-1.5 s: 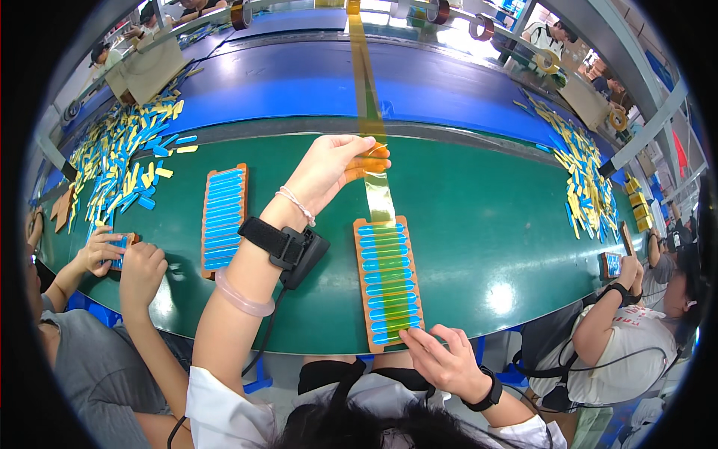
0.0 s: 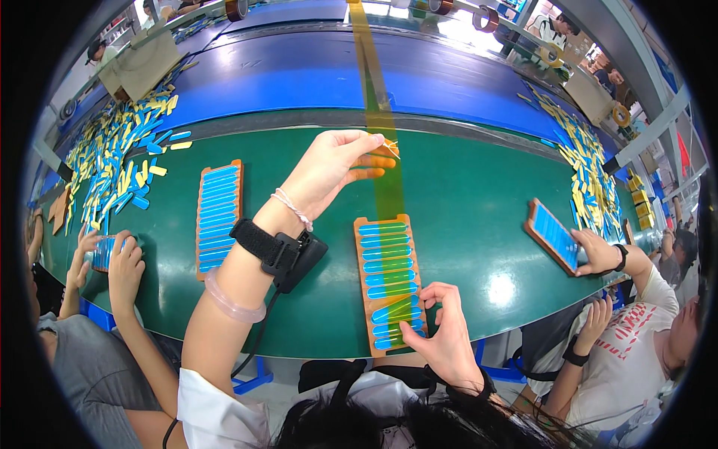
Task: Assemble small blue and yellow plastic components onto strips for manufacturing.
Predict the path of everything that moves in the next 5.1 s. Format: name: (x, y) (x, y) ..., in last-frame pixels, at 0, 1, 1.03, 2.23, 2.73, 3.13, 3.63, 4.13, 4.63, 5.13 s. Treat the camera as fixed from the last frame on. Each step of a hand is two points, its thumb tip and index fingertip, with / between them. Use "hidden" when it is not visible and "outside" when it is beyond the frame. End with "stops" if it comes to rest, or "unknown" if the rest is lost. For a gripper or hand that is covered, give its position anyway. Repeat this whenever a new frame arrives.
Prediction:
orange grooved tray: (389, 285) (389, 285) (389, 285) (389, 285) (389, 285) (389, 285) (389, 285) (389, 285) (383, 284) (491, 170)
amber tape strip with blue plastic pieces: (393, 264) (392, 265) (392, 266) (393, 266) (389, 263) (387, 262) (389, 265) (391, 262) (329, 191) (351, 258)
left hand: (382, 136)/(395, 147) (380, 298)/(372, 217) (378, 300)/(370, 219) (403, 219)/(354, 172) (383, 141)/(388, 147) (382, 151)/(384, 156) (385, 163)/(379, 167) (390, 178)/(346, 157) (323, 174)/(317, 110) (339, 267)/(345, 233)
right hand: (406, 327)/(425, 298) (404, 315)/(424, 288) (403, 315)/(424, 289) (405, 313)/(425, 286) (404, 308)/(425, 277) (400, 284)/(421, 257) (390, 239)/(414, 217) (407, 222)/(419, 212) (348, 283)/(393, 201) (480, 184)/(459, 135)

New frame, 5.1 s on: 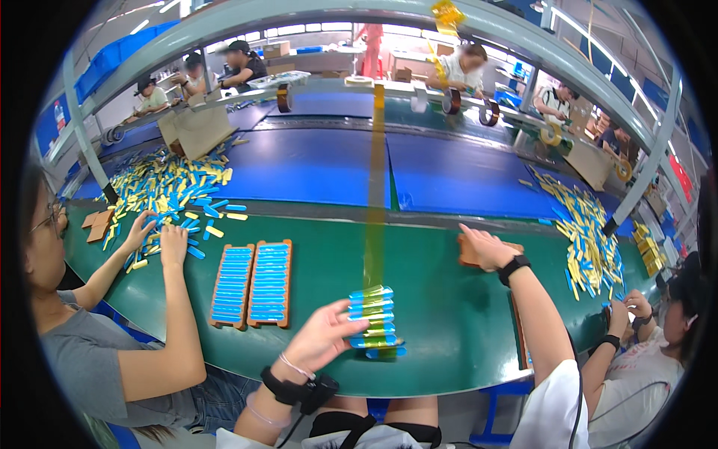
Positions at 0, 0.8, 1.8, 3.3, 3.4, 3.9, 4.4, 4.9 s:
orange grooved tray: (489, 253) (513, 246) stops
orange grooved tray: (270, 283) (270, 283) (315, 310) (414, 365) stops
amber tape strip with blue plastic pieces: (374, 318) (410, 296) (410, 362) (412, 375) (413, 375) (414, 373) (417, 366) (413, 361)
left hand: (364, 322)/(370, 300) (279, 340)/(247, 327) (318, 361)/(300, 343) (393, 423)/(396, 413) (392, 424)/(397, 419) (393, 426)/(393, 427) (397, 399)/(406, 383) (404, 242)/(405, 247)
right hand: (482, 264)/(464, 225) (426, 271)/(421, 283) (432, 363)/(426, 362) (429, 418)/(446, 412) (429, 417)/(446, 411) (462, 405)/(470, 399) (418, 400)/(436, 389) (413, 394)/(430, 380)

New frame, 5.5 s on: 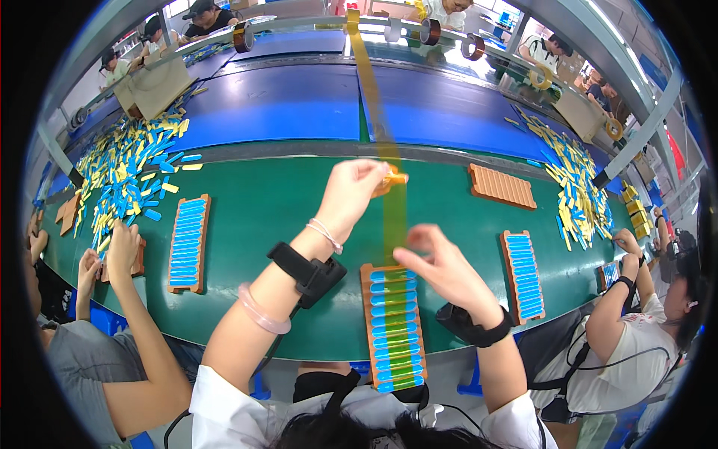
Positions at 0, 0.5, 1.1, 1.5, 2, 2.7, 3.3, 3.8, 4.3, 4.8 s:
orange grooved tray: (393, 324) (392, 313) (256, 177) (263, 175) stops
orange grooved tray: (523, 276) (523, 276) (523, 276) (523, 276) (515, 286) (359, 274) (359, 278) (359, 278) (375, 320) (381, 310)
amber tape strip with blue plastic pieces: (396, 320) (463, 294) (409, 308) (345, 311) (318, 313) (308, 314) (371, 322) (399, 387) (389, 342) (385, 326)
left hand: (387, 165)/(395, 171) (398, 316)/(422, 309) (304, 191)/(302, 162) (335, 267)/(346, 269) (300, 265)/(310, 270) (285, 254)/(297, 256) (365, 300)/(366, 302) (342, 339)/(327, 318) (372, 388)/(351, 357) (375, 378)/(355, 347)
right hand: (402, 250)/(413, 233) (495, 241)/(479, 245) (438, 268)/(428, 269) (502, 320)/(536, 290) (502, 333)/(550, 315) (355, 346)/(401, 297) (374, 299)/(368, 299) (404, 391)/(404, 387) (408, 380)/(414, 371) (403, 369)/(423, 361)

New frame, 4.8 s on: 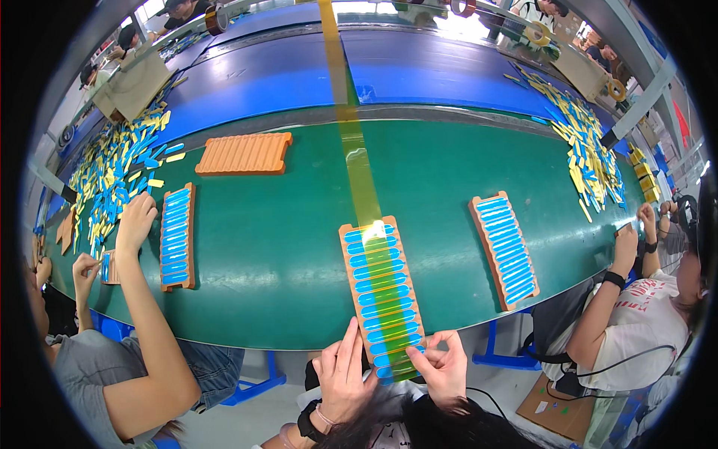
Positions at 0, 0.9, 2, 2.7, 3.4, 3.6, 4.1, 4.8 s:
orange grooved tray: (380, 290) (380, 290) (380, 290) (380, 290) (380, 290) (380, 290) (379, 279) (548, 167)
amber tape strip with blue plastic pieces: (388, 305) (385, 296) (384, 289) (387, 289) (388, 287) (387, 291) (323, 283) (314, 286)
left hand: (382, 362)/(357, 331) (371, 370)/(398, 354) unknown
right hand: (410, 351)/(432, 340) (411, 330)/(422, 313) (398, 338)/(412, 320) (396, 338)/(410, 321) (362, 197)/(374, 181) (401, 203)/(405, 183) (351, 265)/(385, 193) (528, 173)/(514, 138)

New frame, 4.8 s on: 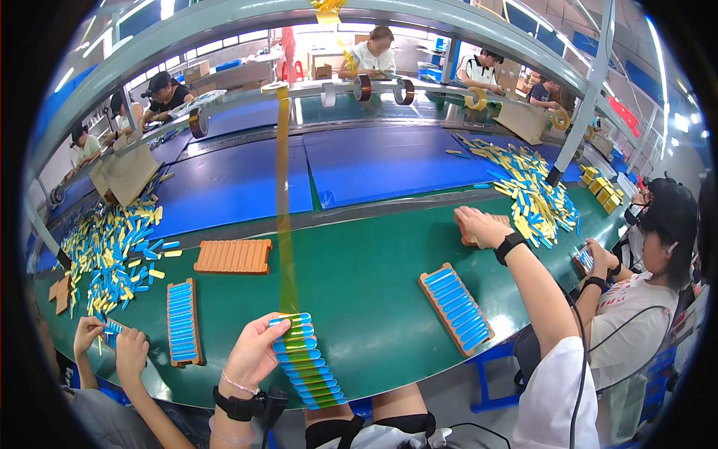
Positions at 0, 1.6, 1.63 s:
amber tape strip with blue plastic pieces: (303, 357) (333, 357) (334, 357)
left hand: (285, 321)/(296, 317) (315, 319)/(317, 323) (319, 321)/(321, 324)
right hand: (475, 237)/(457, 211) (324, 315)/(324, 320) (328, 317)/(328, 321)

